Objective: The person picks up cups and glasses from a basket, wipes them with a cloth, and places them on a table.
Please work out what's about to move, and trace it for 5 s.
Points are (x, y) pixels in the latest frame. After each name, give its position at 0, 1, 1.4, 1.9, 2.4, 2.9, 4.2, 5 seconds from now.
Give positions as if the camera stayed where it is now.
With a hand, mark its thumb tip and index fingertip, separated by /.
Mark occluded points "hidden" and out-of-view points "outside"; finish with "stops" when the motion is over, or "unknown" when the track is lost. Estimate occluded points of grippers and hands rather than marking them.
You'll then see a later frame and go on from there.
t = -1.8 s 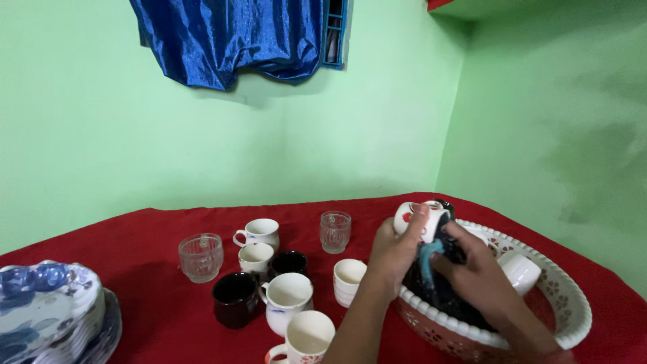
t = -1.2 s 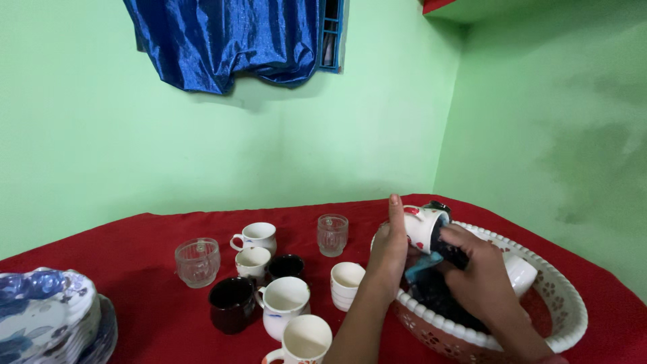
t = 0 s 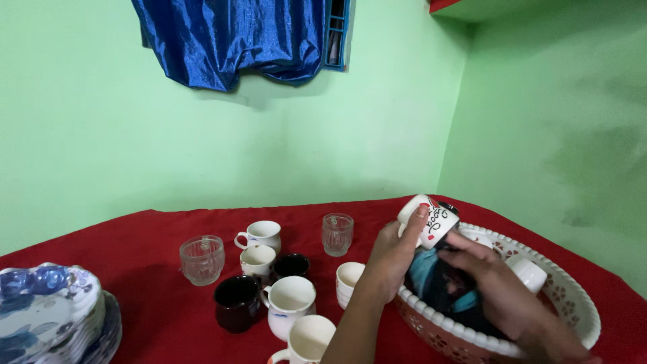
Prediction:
white cup with red hearts and black lettering: (429, 221) (435, 236) (357, 207) (329, 228) (338, 241) (342, 249) (329, 264) (329, 264)
dark cloth with teal trim: (445, 283) (451, 292) (450, 284) (448, 287) (447, 288) (447, 288) (464, 290) (472, 292)
left hand: (422, 206)/(435, 224) (452, 230)/(433, 213) (379, 193)/(344, 183) (306, 205)/(327, 228) (331, 240)/(328, 242) (327, 242)/(324, 243) (424, 286)/(418, 274) (442, 277)/(413, 234)
right hand: (443, 253)/(430, 234) (454, 255)/(448, 253) (472, 268)/(460, 260) (462, 269)/(444, 255) (458, 266)/(443, 252) (454, 267)/(440, 255) (482, 270)/(491, 247) (451, 284)/(453, 243)

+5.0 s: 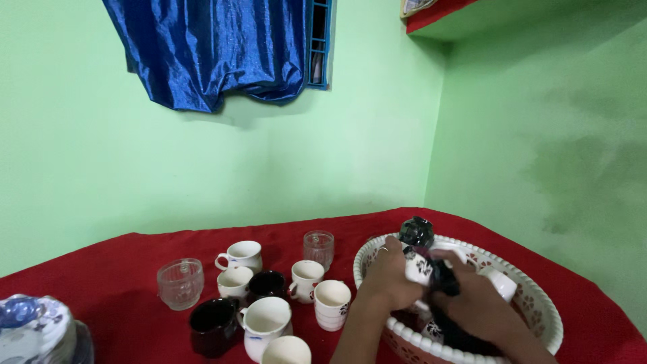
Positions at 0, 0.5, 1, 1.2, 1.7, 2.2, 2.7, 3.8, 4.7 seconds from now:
dark cloth with teal trim: (452, 303) (448, 279) (416, 287) (413, 287) (436, 295) (443, 301) (454, 287) (422, 304) (430, 301)
white ribbed cup with red and black flowers: (417, 269) (415, 257) (397, 248) (396, 247) (416, 250) (413, 249) (392, 235) (406, 242) (419, 238)
left hand: (422, 290)/(394, 247) (392, 229)/(399, 247) (400, 222)/(395, 230) (406, 229)/(400, 228) (427, 247)/(419, 225) (430, 237)/(414, 246) (406, 226)/(385, 227) (408, 225)/(405, 233) (425, 245)/(409, 226)
right hand: (431, 296)/(433, 255) (466, 248)/(474, 244) (420, 287)/(419, 246) (416, 285)/(411, 249) (454, 272)/(435, 266) (459, 273)/(449, 267) (466, 272)/(493, 248) (410, 278)/(401, 264) (430, 259)/(418, 251)

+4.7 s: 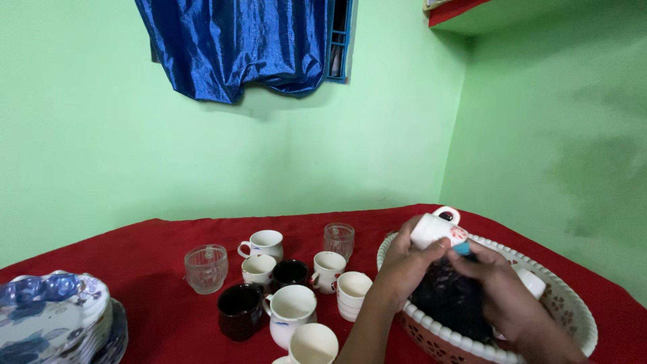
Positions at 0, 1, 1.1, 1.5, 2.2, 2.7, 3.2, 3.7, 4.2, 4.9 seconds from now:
dark cloth with teal trim: (450, 296) (450, 297) (447, 298) (445, 295) (468, 280) (432, 267) (458, 295) (453, 273) (447, 267) (462, 298)
white ribbed cup with red and black flowers: (440, 234) (448, 237) (443, 231) (441, 231) (422, 246) (419, 261) (432, 257) (435, 263) (430, 257) (440, 254)
left hand: (447, 240)/(429, 221) (449, 234)/(421, 224) (447, 227)/(431, 236) (444, 235)/(434, 228) (421, 262)/(418, 224) (427, 267)/(416, 218) (417, 261)/(426, 218) (431, 276)/(443, 266) (433, 266)/(443, 254) (438, 233)/(444, 243)
right hand: (451, 254)/(439, 246) (456, 265)/(445, 242) (449, 268)/(442, 242) (450, 260)/(437, 244) (508, 239)/(496, 233) (413, 294)/(427, 220) (431, 291)/(429, 240) (441, 295)/(444, 228) (440, 286)/(441, 225) (466, 257)/(462, 250)

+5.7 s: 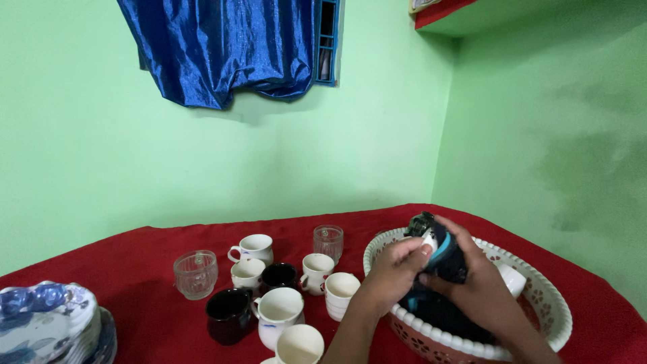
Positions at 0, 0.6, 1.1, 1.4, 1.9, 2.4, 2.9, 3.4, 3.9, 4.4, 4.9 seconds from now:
dark cloth with teal trim: (441, 283) (446, 295) (428, 293) (428, 291) (431, 294) (427, 290) (471, 289) (447, 302) (451, 308) (444, 307) (457, 290)
white ribbed cup with red and black flowers: (427, 248) (420, 248) (321, 215) (311, 226) (303, 238) (295, 252) stops
left hand: (427, 251)/(435, 253) (429, 239)/(423, 237) (334, 223)/(307, 200) (320, 234)/(305, 211) (315, 241)/(303, 238) (334, 232)/(314, 218) (425, 308)/(416, 297) (421, 306)/(412, 297) (420, 293)/(419, 293) (425, 291)/(421, 293) (428, 284)/(412, 283)
right hand: (418, 281)/(429, 212) (441, 269)/(445, 242) (417, 309)/(397, 282) (415, 309)/(409, 285) (416, 314)/(407, 285) (416, 310)/(404, 283) (500, 244)/(518, 238) (423, 273)/(434, 262) (435, 300)/(434, 277) (447, 341)/(426, 279) (438, 305)/(439, 281)

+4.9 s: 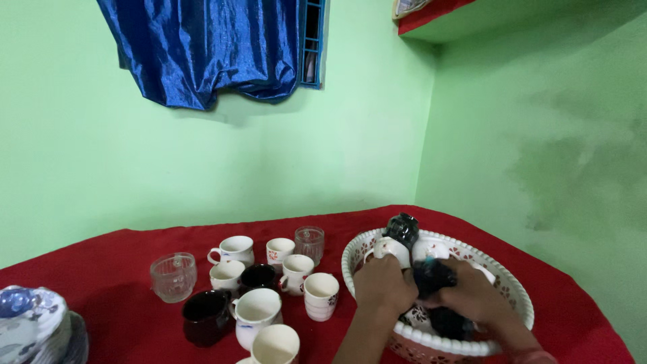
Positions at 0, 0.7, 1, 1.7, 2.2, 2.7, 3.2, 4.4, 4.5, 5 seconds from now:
dark cloth with teal trim: (438, 288) (475, 291) (473, 286) (396, 255) (416, 264) (414, 269) (405, 267) (398, 284) (402, 288) (405, 277)
white ribbed cup with red and black flowers: (417, 315) (421, 315) (419, 300) (414, 282) (409, 268) (402, 272) (395, 270) (386, 271) (387, 269) (390, 258)
left hand: (410, 282)/(395, 281) (421, 335)/(413, 320) (430, 283)/(410, 290) (381, 234)/(394, 255) (408, 247)/(414, 257) (388, 244)/(401, 255) (391, 241)/(399, 260) (381, 240)/(393, 241) (389, 237)/(403, 251) (376, 219)/(406, 244)
right hand: (419, 303)/(421, 279) (533, 251)/(584, 228) (504, 252)/(557, 224) (404, 270)/(393, 226) (400, 288)/(400, 217) (411, 295)/(392, 231) (406, 292)/(396, 230) (400, 298)/(378, 235) (401, 297)/(389, 233) (412, 289)/(392, 222)

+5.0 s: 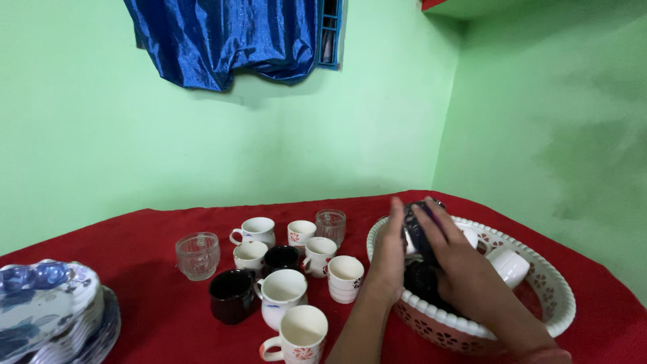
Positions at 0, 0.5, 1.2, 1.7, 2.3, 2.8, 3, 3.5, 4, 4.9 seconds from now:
dark cloth with teal trim: (425, 261) (437, 269) (431, 249) (453, 281) (453, 276) (463, 272) (465, 271) (456, 289) (458, 282) (457, 284)
white ribbed cup with red and black flowers: (409, 241) (425, 247) (416, 229) (443, 241) (435, 225) (413, 221) (438, 226) (433, 230) (440, 227) (443, 229)
left hand: (397, 201)/(426, 227) (411, 204)/(430, 253) (367, 212)/(431, 220) (420, 219)/(437, 225) (422, 215)/(432, 218) (440, 227)/(392, 216) (460, 235)/(422, 220) (421, 201)/(416, 217) (436, 207)/(430, 208) (440, 218)/(441, 212)
right hand: (431, 272)/(413, 204) (421, 274)/(429, 220) (429, 275)/(429, 200) (444, 249)/(446, 224) (441, 240)/(467, 216) (471, 232)/(470, 229) (496, 228)/(485, 215) (460, 241)/(444, 229) (457, 239)/(450, 231) (463, 237)/(448, 229)

